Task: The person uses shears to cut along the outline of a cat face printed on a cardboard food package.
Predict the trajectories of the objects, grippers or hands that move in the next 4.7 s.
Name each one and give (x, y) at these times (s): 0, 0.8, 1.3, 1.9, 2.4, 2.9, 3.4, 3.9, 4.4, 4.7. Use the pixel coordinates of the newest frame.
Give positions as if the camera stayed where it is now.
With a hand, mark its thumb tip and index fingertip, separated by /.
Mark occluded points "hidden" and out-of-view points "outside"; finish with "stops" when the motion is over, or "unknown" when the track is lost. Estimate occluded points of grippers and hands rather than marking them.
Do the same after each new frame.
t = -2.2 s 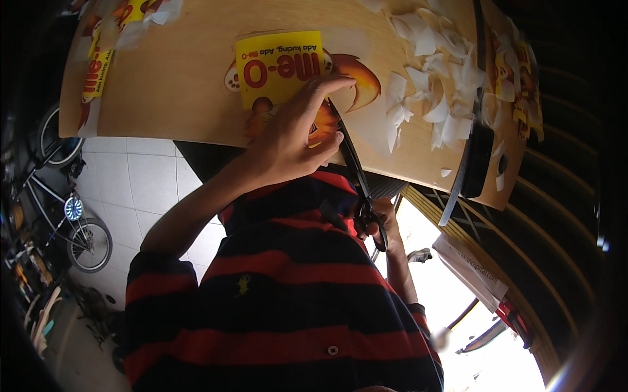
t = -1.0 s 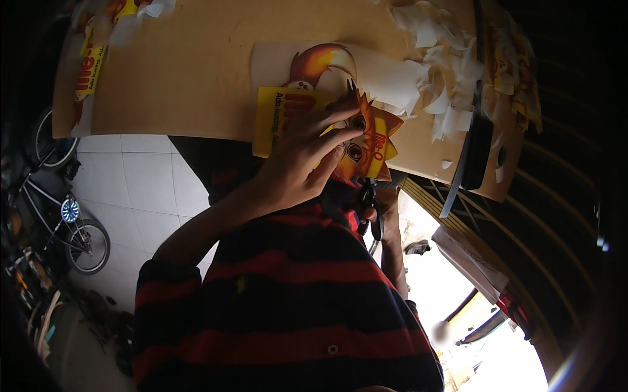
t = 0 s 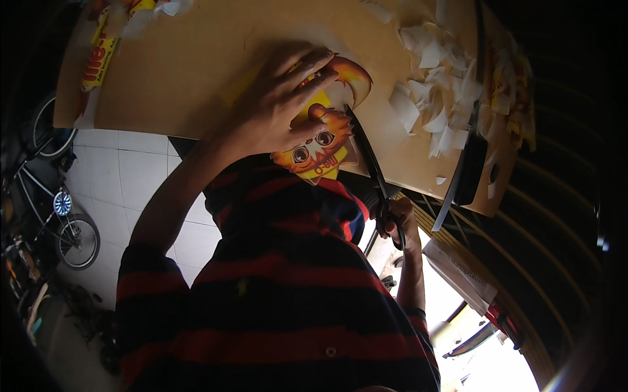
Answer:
yellow Me-O cat print sheet: (299, 110) (300, 93) stops
left hand: (318, 120)/(339, 76) (327, 103)/(355, 83) (327, 109)/(357, 83) (326, 107)/(358, 84) (326, 115)/(358, 90) (323, 117)/(360, 93) (325, 119)/(361, 96) (324, 119)/(360, 94) (325, 119)/(360, 96) (330, 121)/(362, 95)
right hand: (387, 227)/(373, 220) (384, 229)/(373, 219) (385, 227)/(376, 218) (387, 227)/(381, 217) (386, 231)/(386, 217) (388, 234)/(389, 218) (385, 231)/(382, 217) (376, 231)/(378, 216) (372, 229)/(379, 214) (374, 232)/(373, 214)

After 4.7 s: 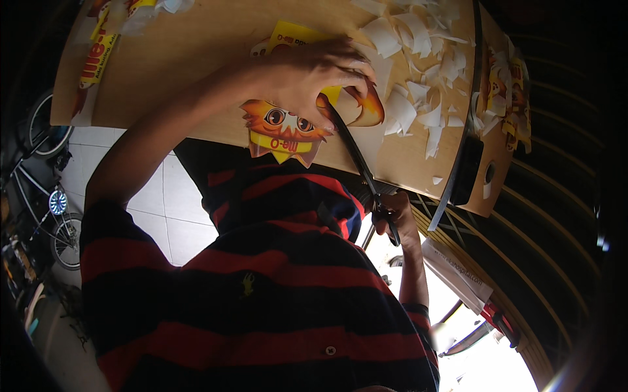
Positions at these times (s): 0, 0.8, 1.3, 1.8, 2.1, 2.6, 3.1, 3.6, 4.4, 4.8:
black shears: (368, 176) (356, 208) (354, 203) (373, 189) (375, 180) (376, 179) (378, 179) (379, 177) (383, 176) (386, 173)
yellow Me-O cat print sheet: (300, 90) (334, 128) (340, 125) (305, 114) (296, 107) (297, 105) (296, 101) stops
left hand: (328, 120)/(361, 95) (358, 144)/(354, 85) (364, 152)/(354, 86) (320, 137)/(348, 87) (307, 122)/(349, 94) (300, 122)/(350, 98) (294, 120)/(347, 99) (289, 117)/(346, 97) stops
right hand: (371, 232)/(370, 214) (358, 234)/(342, 221) (350, 231)/(333, 218) (386, 239)/(368, 225) (390, 231)/(377, 217) (395, 228)/(383, 216) (386, 226)/(387, 215) (396, 227)/(389, 218) (400, 225)/(395, 213) (401, 226)/(403, 209)

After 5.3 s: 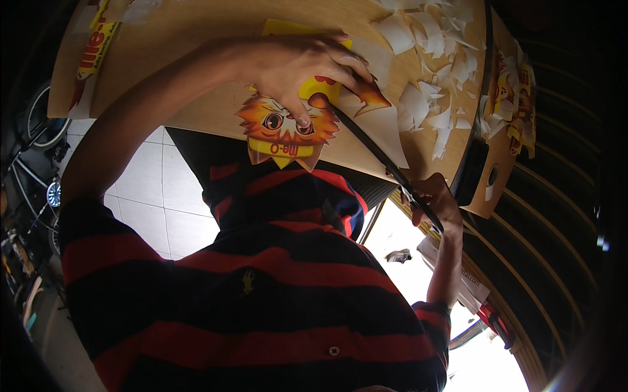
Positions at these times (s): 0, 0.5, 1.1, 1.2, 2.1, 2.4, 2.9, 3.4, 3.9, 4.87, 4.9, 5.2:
black shears: (394, 170) (391, 169) (367, 195) (364, 194) (362, 195) (361, 195) (370, 200) (408, 218) (359, 199) (341, 198) (341, 198) (338, 192)
yellow Me-O cat print sheet: (302, 90) (303, 89) (316, 116) (322, 119) (357, 125) (356, 126) (354, 124) (337, 122) stops
left hand: (294, 112)/(356, 95) (297, 111)/(357, 95) (343, 129)/(370, 77) (348, 135)/(368, 80) (358, 177)/(371, 120) (357, 179)/(371, 122) (353, 168)/(367, 127) (353, 137)/(365, 91) (350, 115)/(384, 96) (339, 106)/(350, 101) (340, 108)/(348, 103) (341, 110)/(356, 99)
right hand: (403, 222)/(408, 205) (398, 223)/(403, 203) (376, 243)/(354, 224) (373, 243)/(348, 225) (355, 232)/(342, 220) (350, 233)/(340, 222) (367, 242)/(352, 223) (404, 267)/(382, 250) (369, 256)/(348, 243) (338, 244)/(337, 233) (336, 244)/(337, 233) (330, 245)/(336, 230)

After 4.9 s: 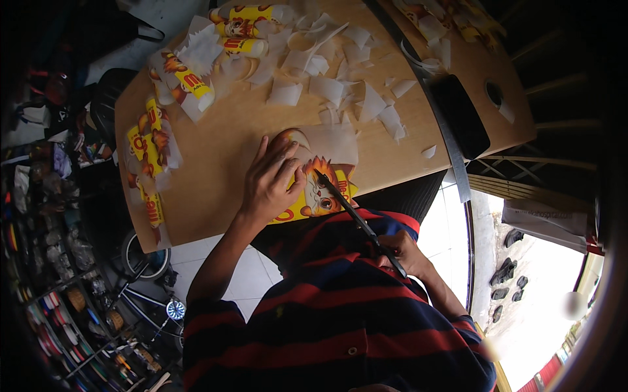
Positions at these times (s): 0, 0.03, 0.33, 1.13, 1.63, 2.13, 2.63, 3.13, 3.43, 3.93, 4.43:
black shears: (363, 226) (363, 226) (356, 223) (356, 222) (355, 226) (354, 221) (369, 200) (383, 196) (375, 195) (363, 201) (367, 212)
yellow Me-O cat print sheet: (306, 181) (306, 181) (304, 181) (303, 182) (303, 183) (302, 182) (301, 180) (289, 178) (292, 178) stops
left hand: (297, 168)/(296, 161) (298, 169)/(296, 163) (301, 170)/(299, 157) (301, 169)/(304, 153) (294, 167)/(296, 161) (293, 163)/(294, 159) (287, 177)/(280, 158) (300, 180)/(285, 137) (301, 174)/(295, 132) (308, 168)/(305, 128) (302, 156)/(307, 119)
right hand: (373, 267)/(382, 256) (372, 267)/(382, 256) (366, 270)/(377, 255) (365, 268)/(376, 253) (366, 268)/(378, 252) (366, 264)/(386, 246) (389, 234)/(402, 222) (405, 236)/(412, 228) (397, 232)/(401, 227) (371, 248)/(381, 234) (366, 260)/(378, 247)

